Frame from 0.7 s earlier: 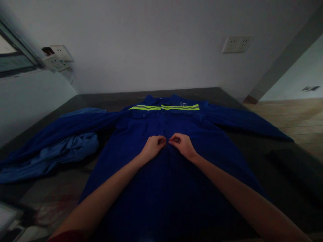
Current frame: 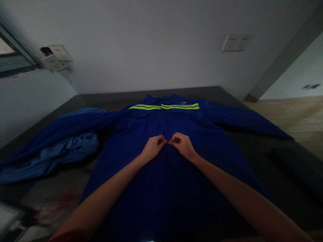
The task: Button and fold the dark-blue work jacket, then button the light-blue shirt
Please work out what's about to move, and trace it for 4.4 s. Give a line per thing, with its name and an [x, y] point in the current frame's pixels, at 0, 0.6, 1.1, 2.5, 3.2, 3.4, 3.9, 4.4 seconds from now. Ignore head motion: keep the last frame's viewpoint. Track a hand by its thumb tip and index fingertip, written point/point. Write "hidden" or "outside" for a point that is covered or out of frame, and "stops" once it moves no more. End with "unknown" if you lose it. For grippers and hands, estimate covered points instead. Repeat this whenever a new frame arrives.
left hand: [167, 141]/[166, 145] [168, 144]/[166, 145] [168, 144]/[165, 146] [166, 144]/[165, 138] [166, 170]/[168, 169] [165, 172]/[167, 169] [166, 175]/[168, 173] [158, 168]/[166, 159]
right hand: [168, 142]/[171, 144] [170, 140]/[170, 141] [169, 139]/[170, 142] [171, 141]/[171, 141] [172, 176]/[175, 174] [169, 181]/[174, 172] [176, 178]/[177, 176] [179, 176]/[179, 176]

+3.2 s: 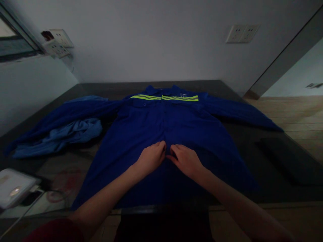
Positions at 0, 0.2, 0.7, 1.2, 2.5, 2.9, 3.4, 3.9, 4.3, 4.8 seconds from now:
left hand: [163, 152]/[165, 152] [163, 154]/[165, 152] [163, 156]/[165, 155] [157, 150]/[164, 143] [167, 156]/[167, 156] [168, 155]/[167, 156] [165, 154]/[166, 156] [165, 155]/[167, 158] [168, 155]/[166, 158] [165, 155]/[164, 160]
right hand: [168, 157]/[171, 156] [166, 161]/[170, 155] [172, 160]/[173, 158] [174, 158]/[175, 157] [174, 152]/[171, 152] [173, 153]/[169, 152] [172, 155]/[170, 153] [169, 156]/[170, 157] [170, 156]/[172, 159] [169, 154]/[172, 156]

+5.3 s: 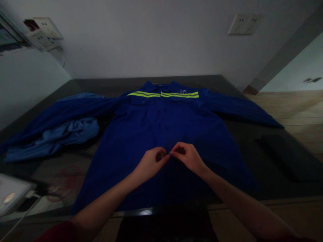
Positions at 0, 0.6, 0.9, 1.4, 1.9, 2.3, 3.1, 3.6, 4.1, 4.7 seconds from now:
left hand: [168, 156]/[166, 159] [168, 158]/[165, 160] [166, 159]/[163, 161] [166, 158]/[164, 160] [166, 157]/[164, 160] [166, 158]/[163, 160] [169, 164]/[173, 151] [168, 170]/[174, 154] [168, 175]/[169, 172] [169, 196]/[169, 192]
right hand: [168, 152]/[171, 154] [167, 152]/[171, 155] [167, 153]/[169, 155] [167, 153]/[169, 155] [168, 153]/[172, 156] [168, 150]/[171, 154] [188, 172]/[183, 170] [188, 182]/[183, 169] [175, 199]/[173, 192] [185, 180]/[184, 180]

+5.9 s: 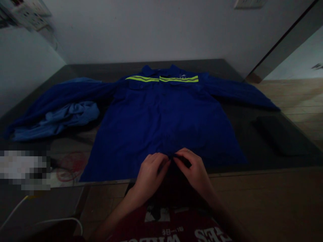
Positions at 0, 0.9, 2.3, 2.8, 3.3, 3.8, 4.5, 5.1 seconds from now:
left hand: [167, 161]/[167, 164] [165, 160]/[166, 163] [165, 161]/[165, 164] [165, 160]/[164, 165] [164, 162]/[163, 166] [161, 174]/[159, 173] [98, 176]/[102, 162] [84, 156]/[81, 156]
right hand: [175, 158]/[173, 158] [176, 160]/[170, 159] [172, 156]/[175, 160] [173, 155]/[172, 159] [172, 159]/[171, 161] [171, 166]/[168, 167] [242, 162]/[240, 150] [243, 145]/[248, 147]

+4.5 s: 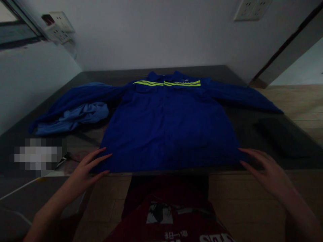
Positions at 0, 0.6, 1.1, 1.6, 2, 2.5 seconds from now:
left hand: [106, 167]/[109, 155] [96, 148]/[92, 148] [101, 162]/[95, 151] [165, 175]/[171, 168] [163, 176]/[170, 166] [164, 170]/[168, 169]
right hand: [242, 160]/[240, 150] [243, 144]/[249, 146] [243, 148]/[247, 147] [194, 166]/[191, 163] [181, 170]/[178, 169] [183, 168]/[179, 169]

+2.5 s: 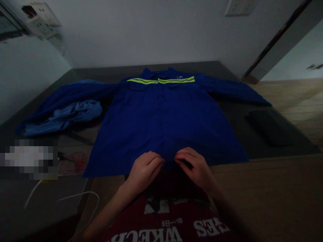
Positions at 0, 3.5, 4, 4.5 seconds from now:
right hand: [178, 160]/[174, 161] [156, 70]/[156, 70] [154, 67]/[153, 67] [168, 84]/[166, 85]

